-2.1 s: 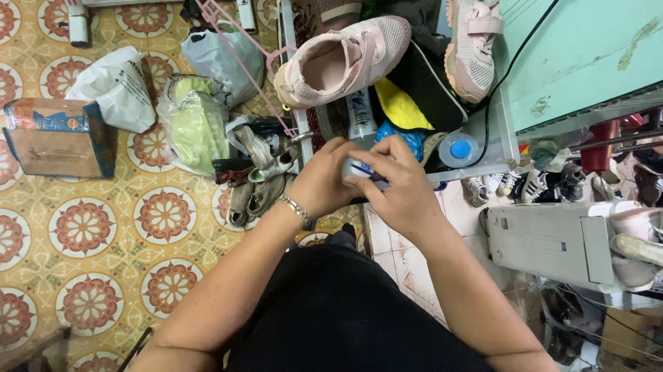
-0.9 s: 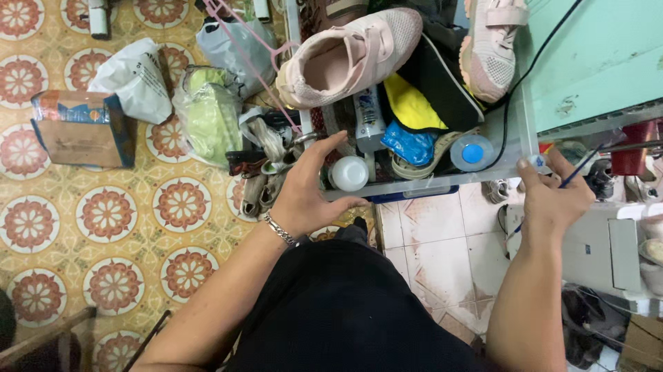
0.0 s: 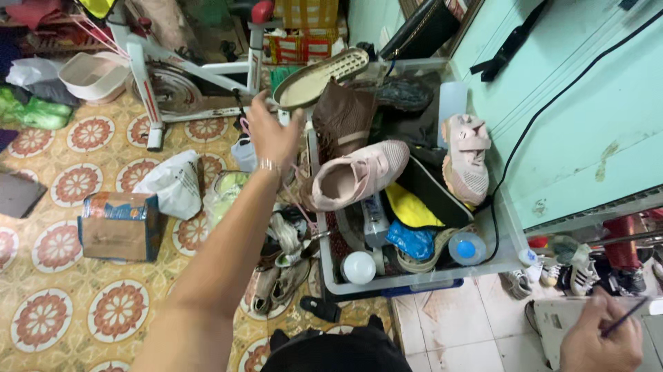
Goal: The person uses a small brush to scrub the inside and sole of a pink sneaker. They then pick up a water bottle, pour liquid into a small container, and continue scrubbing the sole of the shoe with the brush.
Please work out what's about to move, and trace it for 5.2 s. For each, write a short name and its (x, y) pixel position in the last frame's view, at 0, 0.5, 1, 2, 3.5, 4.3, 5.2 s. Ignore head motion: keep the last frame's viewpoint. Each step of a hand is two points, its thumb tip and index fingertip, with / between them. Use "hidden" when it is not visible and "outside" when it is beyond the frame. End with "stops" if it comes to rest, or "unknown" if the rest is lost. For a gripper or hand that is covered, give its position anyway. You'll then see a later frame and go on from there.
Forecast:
beige rubber shoe sole: (321, 79) (297, 55) (116, 167) (264, 324) (310, 346) (310, 351) (307, 353)
thin blue paintbrush: (620, 320) hidden hidden (433, 276) (357, 338) (371, 328) (367, 349)
left hand: (300, 113)/(271, 103) (262, 68)/(258, 65) (17, 157)/(27, 130) (222, 301)/(296, 293) (265, 303)/(341, 317) (263, 308)/(345, 325) (263, 310)/(340, 329)
right hand: (600, 293)/(601, 293) (660, 312)/(642, 321) outside/(637, 306) (423, 261)/(439, 270) (344, 324)/(364, 340) (361, 314)/(383, 330) (356, 332)/(377, 349)

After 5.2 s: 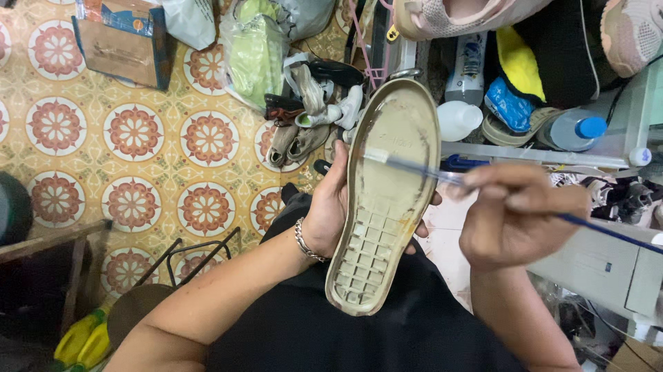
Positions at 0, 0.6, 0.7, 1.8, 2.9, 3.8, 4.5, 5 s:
thin blue paintbrush: (502, 198) (514, 180) (487, 207) (608, 140) (517, 182) (522, 185) (534, 199) (488, 208)
right hand: (491, 178)/(521, 200) (498, 171)/(516, 197) (467, 198)/(489, 215) outside (498, 174)/(521, 190) (512, 180)/(535, 198) (501, 220)/(529, 217) (467, 210)/(480, 213)

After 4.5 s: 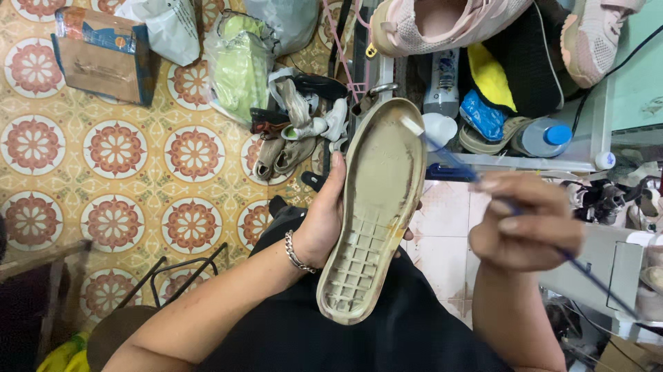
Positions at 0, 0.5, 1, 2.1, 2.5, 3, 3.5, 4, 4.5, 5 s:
beige rubber shoe sole: (373, 210) (369, 213) (365, 210) (359, 210) (355, 210) (359, 211) (364, 210) stops
thin blue paintbrush: (508, 205) (466, 215) (482, 207) (473, 228) (575, 172) (573, 155) (586, 155) (513, 189) (510, 204) (520, 190)
left hand: (333, 156)/(415, 192) (329, 157)/(410, 195) (326, 155)/(400, 193) (330, 153)/(387, 197) (321, 160)/(386, 199) (324, 161)/(391, 198) (332, 159)/(395, 192) (333, 157)/(386, 205) (335, 159)/(383, 174) (338, 163)/(365, 157)
right hand: (479, 225)/(504, 222) (447, 217)/(460, 220) (458, 199)/(465, 212) (436, 189)/(439, 214) (601, 164)/(619, 176) (555, 135)/(576, 140) (615, 141)/(632, 152) (492, 174)/(512, 186) (471, 184)/(491, 194) (491, 169)/(514, 181)

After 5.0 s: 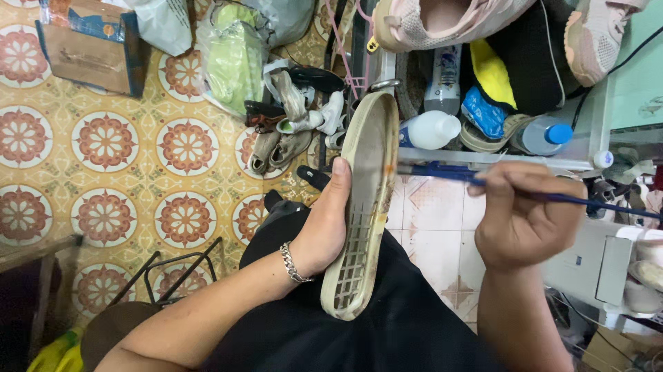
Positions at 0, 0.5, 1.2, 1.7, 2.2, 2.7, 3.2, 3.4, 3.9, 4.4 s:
thin blue paintbrush: (523, 192) (522, 205) (523, 212) (523, 222) (522, 220) (527, 216) (529, 212) (570, 171) (562, 160) (570, 162)
left hand: (339, 164)/(365, 155) (342, 167)/(359, 155) (344, 166)/(364, 153) (342, 166)/(383, 164) (341, 171)/(362, 156) (341, 170)/(357, 154) (331, 167)/(369, 165) (322, 161)/(386, 192) (324, 162)/(392, 193) (334, 161)/(400, 192)
right hand: (494, 170)/(518, 183) (485, 183)/(505, 192) (484, 194)/(505, 200) (482, 196)/(494, 197) (490, 191)/(512, 203) (496, 188)/(520, 201) (517, 190)/(541, 206) (594, 158)/(607, 173) (572, 140)/(583, 151) (625, 157)/(602, 164)

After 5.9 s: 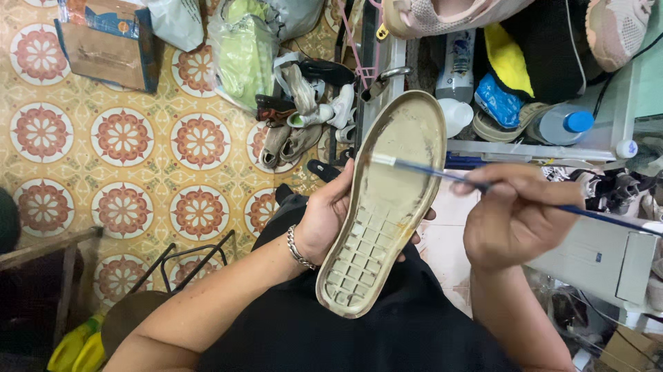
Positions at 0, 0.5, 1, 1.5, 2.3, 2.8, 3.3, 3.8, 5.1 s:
beige rubber shoe sole: (385, 204) (387, 206) (388, 205) (378, 200) (373, 203) (379, 202) (371, 202) stops
thin blue paintbrush: (513, 194) (521, 185) (523, 187) (593, 155) (603, 149) (533, 176) (494, 231) (492, 231) (507, 225)
left hand: (352, 159)/(422, 199) (355, 160)/(421, 198) (354, 159)/(421, 198) (344, 163)/(401, 189) (340, 162)/(401, 202) (349, 162)/(408, 196) (343, 163)/(394, 186) (344, 165)/(402, 198) (346, 168)/(398, 192)
right hand: (504, 180)/(525, 195) (519, 170)/(539, 184) (528, 175)/(548, 193) (653, 153)/(644, 159) (653, 137)/(654, 149) (550, 160)/(555, 166) (465, 212)/(470, 215) (468, 214)/(477, 218) (472, 205)/(488, 207)

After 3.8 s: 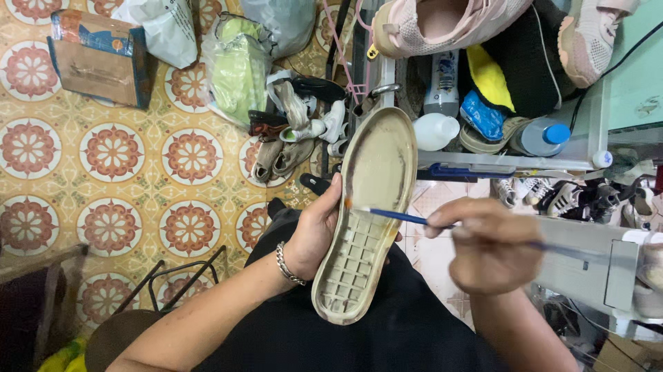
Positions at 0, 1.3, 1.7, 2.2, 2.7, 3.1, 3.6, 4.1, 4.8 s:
thin blue paintbrush: (482, 234) (495, 227) (499, 222) (499, 236) (567, 154) (578, 145) (573, 164) (509, 208) (519, 197)
left hand: (338, 175)/(395, 206) (341, 178)/(391, 201) (339, 178)/(380, 185) (336, 175)/(381, 193) (338, 175)/(394, 207) (336, 174)/(393, 212) (341, 173)/(396, 207) (339, 175)/(388, 196) (340, 175)/(384, 185)
right hand: (458, 218)/(467, 221) (462, 210)/(477, 210) (458, 203)/(473, 204) (492, 220)/(469, 220) (567, 132)/(579, 141) (603, 128)/(612, 136) (629, 153)/(628, 162) (490, 199)/(500, 203) (495, 180)/(513, 191)

